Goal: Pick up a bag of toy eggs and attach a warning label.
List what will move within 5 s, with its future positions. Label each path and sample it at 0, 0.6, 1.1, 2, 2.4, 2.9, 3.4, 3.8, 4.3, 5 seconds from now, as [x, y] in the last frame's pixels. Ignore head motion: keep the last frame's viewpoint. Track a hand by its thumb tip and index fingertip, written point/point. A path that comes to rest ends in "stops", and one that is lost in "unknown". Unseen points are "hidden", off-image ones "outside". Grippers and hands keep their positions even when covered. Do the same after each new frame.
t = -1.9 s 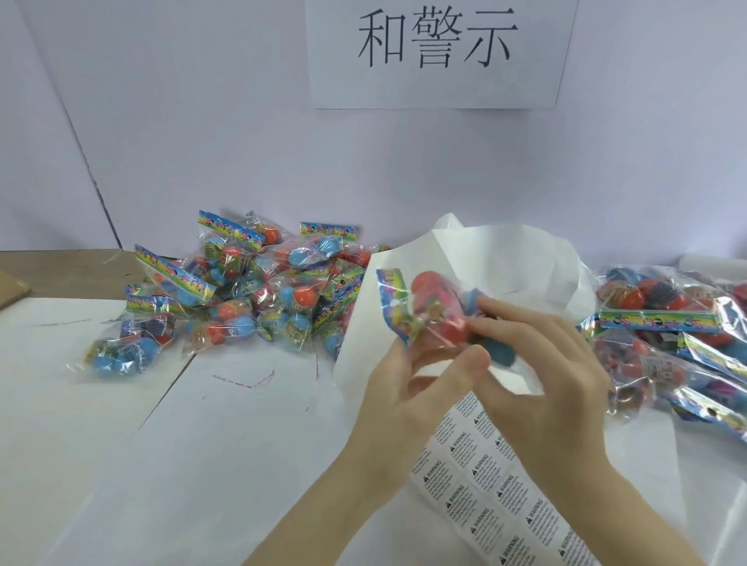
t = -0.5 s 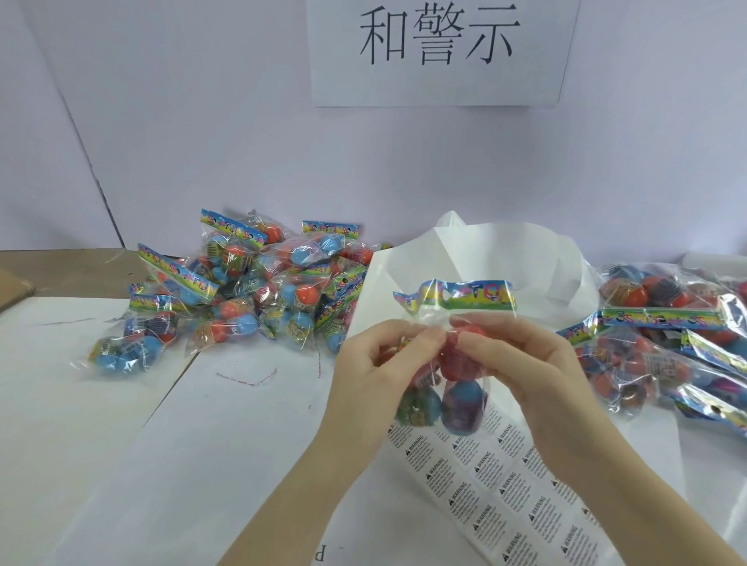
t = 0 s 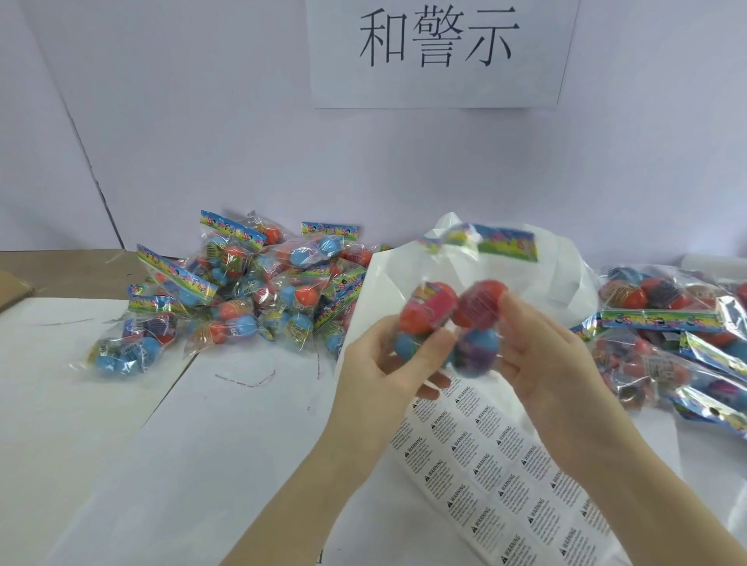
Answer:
bag of toy eggs with pink and purple wrappers: [458, 306] [429, 291] [499, 298] [337, 296] [373, 283] [371, 285] [359, 276] [389, 292] [383, 293] [377, 306]
long strip of warning labels: [455, 426] [455, 426] [455, 426] [437, 439] [471, 410] [459, 412] [474, 401] [458, 405] stops
left hand: [455, 339]/[449, 333] [457, 312]/[444, 324] [423, 302]/[402, 299] [349, 291]/[348, 302] [390, 307]/[397, 303] [386, 304]/[395, 297] [380, 295]/[387, 275] [398, 308]/[416, 300] [394, 312]/[410, 301] [392, 310]/[405, 297]
right hand: [481, 319]/[461, 305] [468, 353]/[440, 339] [493, 323]/[492, 313] [421, 379]/[426, 332] [480, 326]/[486, 311] [443, 361]/[445, 330] [462, 342]/[472, 302] [466, 358]/[462, 329] [452, 345]/[452, 331] [450, 340]/[464, 309]

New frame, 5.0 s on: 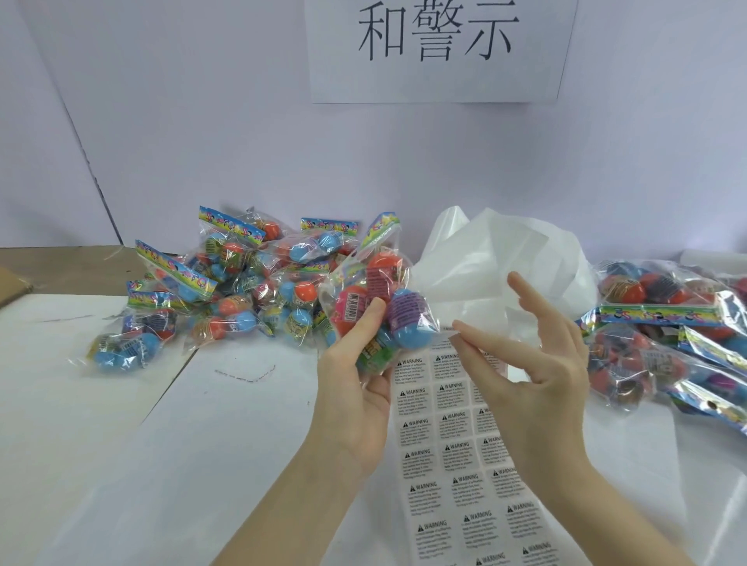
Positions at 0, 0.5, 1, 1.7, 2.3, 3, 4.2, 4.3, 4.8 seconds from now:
bag of toy eggs with pink and purple wrappers: [376, 300] [337, 288] [404, 292] [409, 299] [396, 301] [399, 295] [415, 297] stops
long strip of warning labels: [452, 399] [421, 404] stops
small white warning label: hidden hidden [508, 281] [514, 301] [470, 325] [454, 334] stops
left hand: [391, 304]/[404, 291] [359, 291]/[363, 291] [433, 304]/[417, 308] [452, 324]/[432, 323] [416, 310]/[409, 308] [426, 310]/[410, 304] [462, 339]/[448, 325] [464, 339]/[448, 323] [448, 346]/[450, 325]
right hand: [449, 334]/[463, 303] [457, 339]/[480, 314] [465, 335]/[517, 277] [485, 334]/[519, 289] [470, 333]/[473, 314] [439, 341]/[452, 313] [479, 317]/[435, 331] [482, 313]/[434, 331] [475, 319]/[434, 335]

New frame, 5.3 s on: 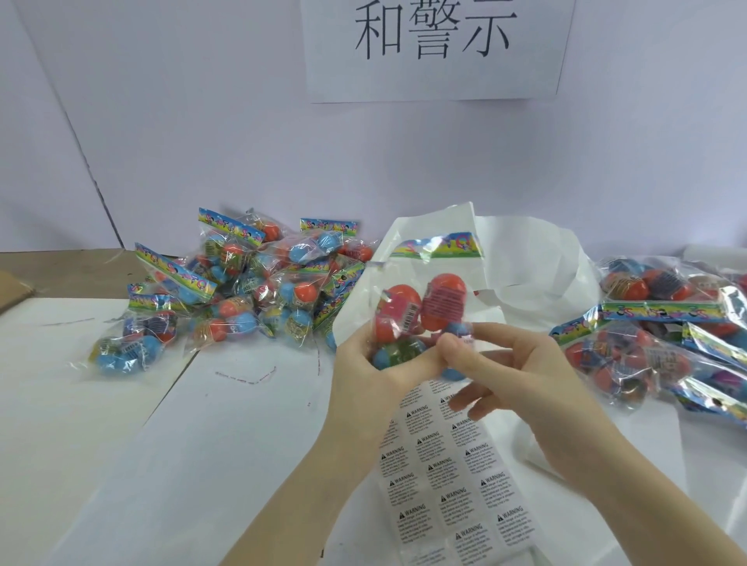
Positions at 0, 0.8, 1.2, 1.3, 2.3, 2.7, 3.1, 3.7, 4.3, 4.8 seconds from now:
bag of toy eggs with pink and purple wrappers: [423, 313] [461, 325] [446, 326] [461, 306] [694, 254] stops
bag of toy eggs, three blue and one red: [293, 308] [293, 308] [293, 308] [293, 308] [286, 295] [303, 227] [465, 299] [440, 317] [483, 301] [497, 289]
small white warning label: [460, 342] [480, 345] hidden hidden hidden hidden hidden hidden hidden hidden
left hand: [469, 349]/[450, 327] [321, 292]/[351, 307] [324, 296]/[354, 313] [323, 297]/[353, 312] [317, 289]/[286, 270] [305, 221]/[321, 227] [454, 312]/[447, 284] [447, 325]/[435, 319] [467, 348]/[465, 334] [460, 308]/[429, 287]
right hand: [450, 340]/[423, 334] [477, 333]/[456, 367] [448, 364]/[440, 363] [475, 321]/[457, 326] [414, 385]/[415, 399] [427, 355]/[416, 344] [452, 350]/[436, 328] [469, 320]/[443, 313] [495, 310]/[467, 307] [471, 316]/[507, 294]

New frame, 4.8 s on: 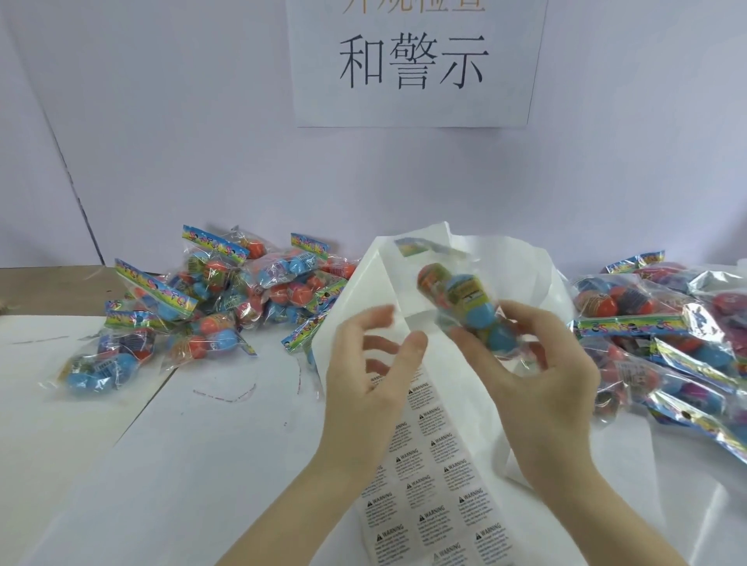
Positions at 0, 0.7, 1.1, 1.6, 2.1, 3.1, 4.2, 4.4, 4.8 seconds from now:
bag of toy eggs, three blue and one red: [465, 300] [393, 306] [398, 312] [402, 330] [372, 329] [371, 327] [448, 297] [457, 299] [408, 298]
left hand: [435, 321]/[406, 301] [413, 322]/[417, 303] [427, 336]/[425, 316] [414, 326]/[437, 317] [397, 322]/[411, 305] [394, 317]/[420, 315] [415, 328]/[435, 354] [427, 333]/[445, 350] [475, 348]/[470, 323]
right hand: [447, 329]/[480, 308] [443, 330]/[442, 308] [454, 326]/[453, 325] [456, 315]/[465, 294] [407, 362]/[412, 336] [400, 364]/[400, 348] [455, 336]/[438, 323] [471, 324]/[445, 319] [432, 347]/[439, 311]

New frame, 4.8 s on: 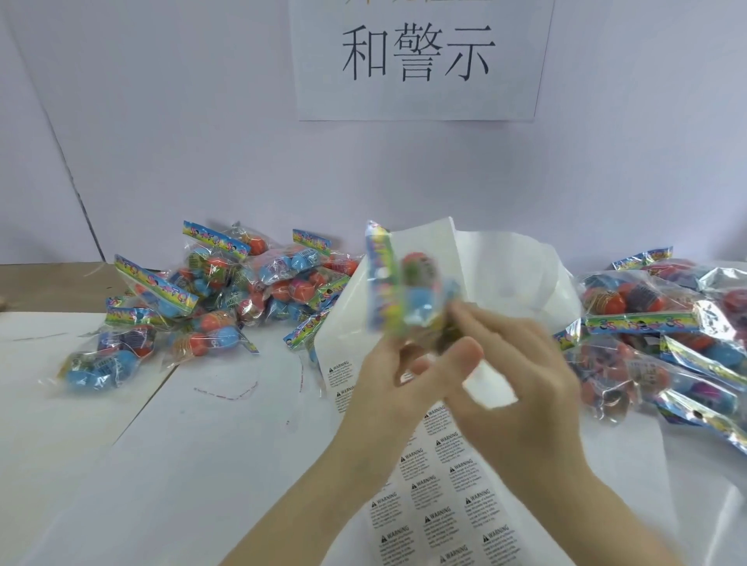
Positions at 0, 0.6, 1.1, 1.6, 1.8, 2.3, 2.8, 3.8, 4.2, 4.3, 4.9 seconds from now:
bag of toy eggs, three blue and one red: [414, 294] [418, 299] [490, 269] [383, 303] [387, 302] [392, 308] [330, 289] [357, 295] [356, 289] [358, 294] [369, 298]
long strip of warning labels: [426, 434] [426, 434] [426, 434] [426, 434] [426, 434] [426, 434] [426, 434] [435, 419] [431, 419] stops
small white warning label: [340, 375] [340, 375] [340, 375] [340, 375] [340, 375] [340, 375] [340, 375] [340, 375] [406, 376] [406, 377] [406, 384]
left hand: [484, 346]/[478, 320] [423, 322]/[427, 311] [364, 309]/[363, 293] [421, 327]/[432, 314] [424, 324]/[432, 317] [421, 333]/[430, 325] [369, 294]/[361, 299] [367, 290]/[393, 287] [366, 293]/[393, 289] [370, 295]/[396, 289] [382, 312]/[410, 304]
right hand: [439, 344]/[446, 307] [435, 341]/[429, 326] [495, 302]/[511, 279] [435, 343]/[455, 293] [449, 331]/[458, 292] [463, 322]/[459, 328] [447, 334]/[442, 330] [425, 361]/[417, 339] [414, 376]/[408, 361] [415, 374]/[413, 365] [418, 380]/[415, 371]

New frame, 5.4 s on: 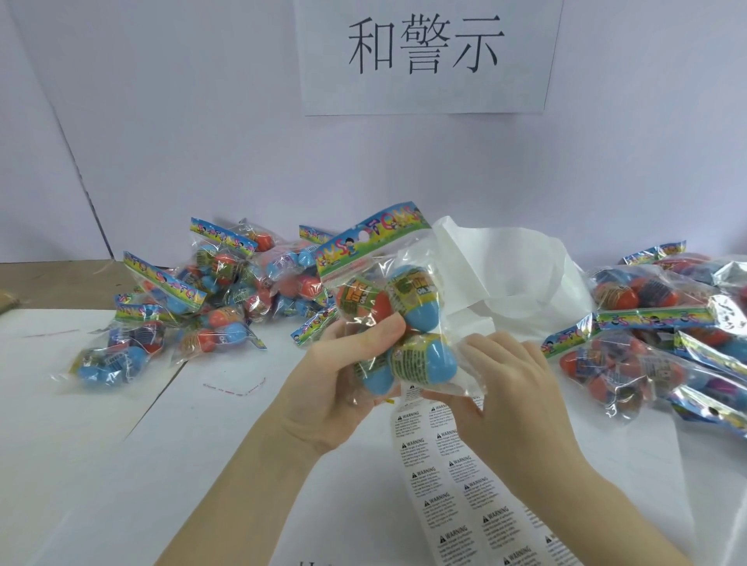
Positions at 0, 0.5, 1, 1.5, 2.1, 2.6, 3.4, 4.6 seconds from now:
bag of toy eggs, three blue and one red: [391, 309] [390, 306] [363, 301] [357, 294] [394, 305] [387, 301] [408, 307] [471, 274]
small white warning label: [413, 392] [414, 380] [415, 367] [485, 321] [444, 365] [441, 352] [461, 355] [491, 330]
left hand: [416, 347]/[425, 320] [422, 341]/[428, 319] [390, 304]/[400, 290] [392, 296]/[393, 292] [429, 320]/[428, 313] [438, 316]/[436, 306] [446, 316]/[447, 319] [465, 321]/[423, 291]
right hand: [436, 398]/[445, 381] [451, 379]/[458, 382] [423, 385]/[435, 382] [468, 349]/[489, 329] [447, 357]/[459, 358] [436, 355]/[448, 331] [476, 319]/[424, 360] [510, 296]/[488, 304]

